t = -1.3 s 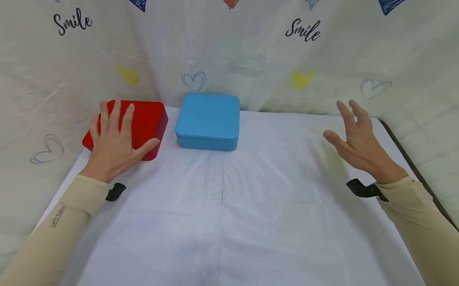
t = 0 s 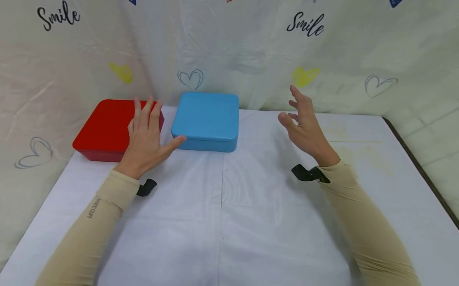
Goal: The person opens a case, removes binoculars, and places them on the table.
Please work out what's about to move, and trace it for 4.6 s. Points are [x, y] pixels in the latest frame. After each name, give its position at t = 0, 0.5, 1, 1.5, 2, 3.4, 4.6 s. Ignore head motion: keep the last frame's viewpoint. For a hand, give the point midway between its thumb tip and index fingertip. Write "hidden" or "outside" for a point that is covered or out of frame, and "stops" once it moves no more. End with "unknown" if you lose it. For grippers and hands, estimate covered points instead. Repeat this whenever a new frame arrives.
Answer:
blue case lid: [206, 115] [206, 115] [206, 115] [206, 115] [206, 115] [212, 118] [220, 122]
blue case base: [207, 130] [207, 130] [207, 130] [207, 130] [207, 130] [211, 132] [219, 136]
left hand: [176, 118] [180, 120] [186, 125] [185, 128] [184, 130] [189, 133] [196, 140]
right hand: [290, 97] [265, 110] [246, 120] [241, 130] [239, 133] [245, 134] [253, 138]

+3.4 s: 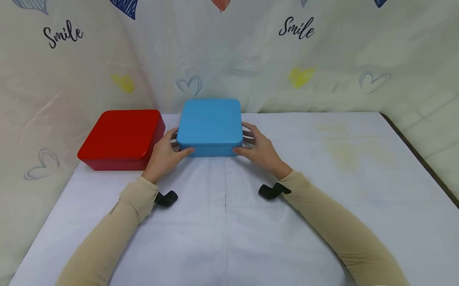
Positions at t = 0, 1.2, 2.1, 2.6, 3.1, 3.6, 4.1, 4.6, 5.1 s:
blue case lid: [211, 122] [218, 125] [234, 131] [241, 135] [248, 139] [255, 144] [267, 149] [274, 152] [279, 153]
blue case base: [211, 135] [218, 139] [234, 145] [240, 148] [247, 153] [254, 158] [265, 163] [272, 167] [277, 167]
left hand: [190, 138] [196, 144] [211, 151] [217, 155] [224, 159] [230, 165] [241, 171] [248, 175] [253, 177]
right hand: [244, 135] [252, 140] [269, 147] [275, 150] [283, 156] [291, 161] [303, 166] [311, 170] [317, 171]

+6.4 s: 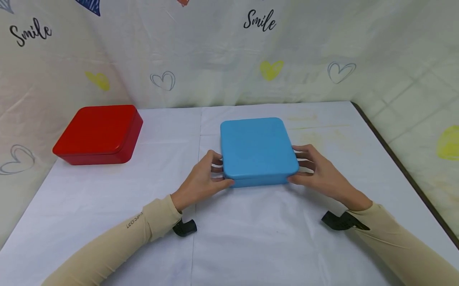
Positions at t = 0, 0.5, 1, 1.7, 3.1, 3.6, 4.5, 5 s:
blue case lid: [257, 146] [263, 149] [271, 152] [277, 153] [282, 160] stops
blue case base: [257, 160] [262, 162] [269, 164] [275, 166] [280, 172] stops
left hand: [235, 172] [240, 175] [247, 178] [253, 180] [256, 186] [252, 176] [251, 169] [252, 169]
right hand: [296, 163] [302, 166] [311, 169] [318, 170] [325, 179] [318, 146] [305, 137] [305, 138]

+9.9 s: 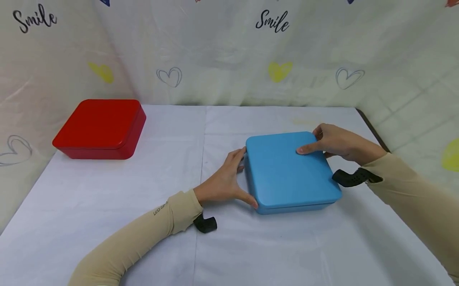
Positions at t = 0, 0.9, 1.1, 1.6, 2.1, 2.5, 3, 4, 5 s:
blue case lid: [291, 168] [292, 168] [294, 169] [295, 167] [291, 159] [289, 152] [285, 138] [280, 118] [272, 110]
left hand: [259, 174] [257, 171] [257, 169] [258, 159] [253, 150] [250, 146] [247, 132] [247, 113] [245, 106]
right hand: [313, 144] [320, 142] [322, 143] [325, 141] [327, 136] [328, 131] [326, 122] [318, 104] [304, 97]

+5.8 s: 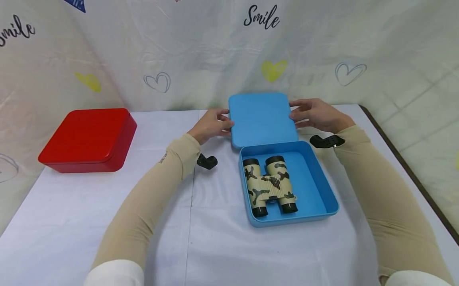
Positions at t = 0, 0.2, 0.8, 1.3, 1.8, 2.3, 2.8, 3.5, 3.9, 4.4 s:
blue case lid: [263, 120] [263, 123] [264, 130] [264, 133] stops
left hand: [238, 117] [239, 121] [240, 128] [240, 131] [242, 136] [245, 144] [250, 165] [252, 182] [248, 181] [244, 183]
right hand: [296, 109] [296, 113] [296, 122] [297, 126] [298, 130] [301, 130] [302, 135] [288, 167] [278, 188] [271, 201]

